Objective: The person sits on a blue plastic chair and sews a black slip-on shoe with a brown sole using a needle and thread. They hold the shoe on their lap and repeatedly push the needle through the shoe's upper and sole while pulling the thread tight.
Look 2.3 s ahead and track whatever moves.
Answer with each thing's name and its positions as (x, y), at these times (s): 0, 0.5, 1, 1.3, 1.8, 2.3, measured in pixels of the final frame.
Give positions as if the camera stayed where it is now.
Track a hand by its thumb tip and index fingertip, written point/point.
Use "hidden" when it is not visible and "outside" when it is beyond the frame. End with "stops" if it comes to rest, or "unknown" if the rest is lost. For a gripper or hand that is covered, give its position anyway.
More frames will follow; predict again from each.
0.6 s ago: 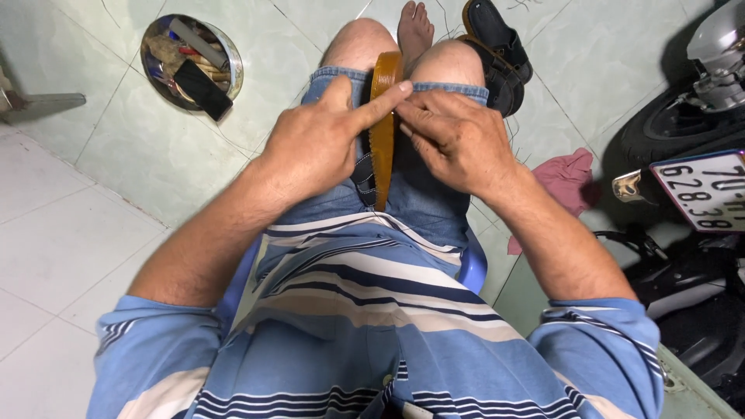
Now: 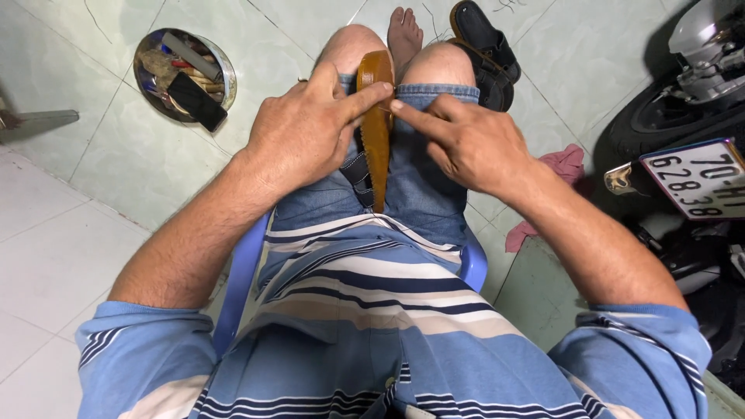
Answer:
black slip-on shoe with brown sole: (374, 132) (377, 130) (384, 132) (382, 134) (390, 149) (358, 168)
sewing needle with black thread: (390, 109) (411, 104) (436, 97) (412, 94) (533, 160) outside
left hand: (352, 125)/(386, 83) (393, 135)/(388, 85) (403, 139)/(397, 90) (395, 125)/(389, 94) (414, 129)/(415, 105) (376, 104)/(368, 90)
right hand: (432, 141)/(401, 101) (440, 128)/(441, 82) (438, 106)/(454, 58) (413, 100)/(409, 75) (516, 164)/(492, 161) (694, 374)/(736, 378)

